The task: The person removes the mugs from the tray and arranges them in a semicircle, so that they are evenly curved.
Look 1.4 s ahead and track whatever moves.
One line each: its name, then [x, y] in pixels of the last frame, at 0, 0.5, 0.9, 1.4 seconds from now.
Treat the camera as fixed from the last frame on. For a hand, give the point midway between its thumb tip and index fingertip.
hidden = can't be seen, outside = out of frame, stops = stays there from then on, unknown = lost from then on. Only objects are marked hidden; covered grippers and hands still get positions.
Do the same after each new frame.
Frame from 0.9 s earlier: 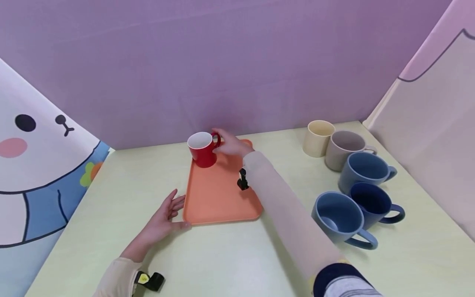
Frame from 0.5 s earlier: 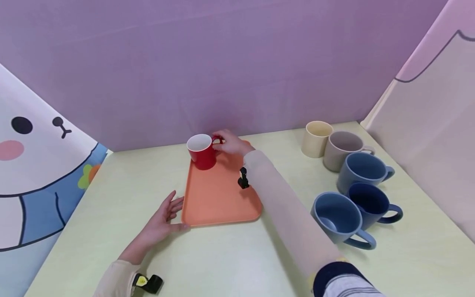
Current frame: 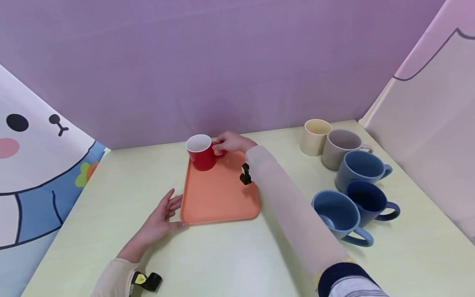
right hand: [214, 150] [214, 159] [212, 164] [209, 167]

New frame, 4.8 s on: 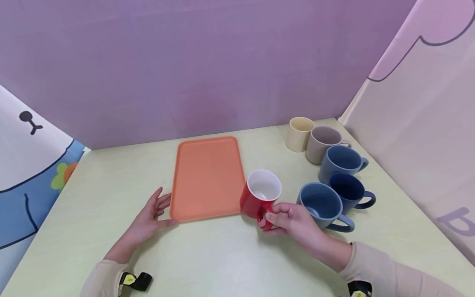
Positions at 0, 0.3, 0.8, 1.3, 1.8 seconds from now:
red mug with white interior: [260, 195] [263, 196] [271, 198] [272, 198] [276, 196]

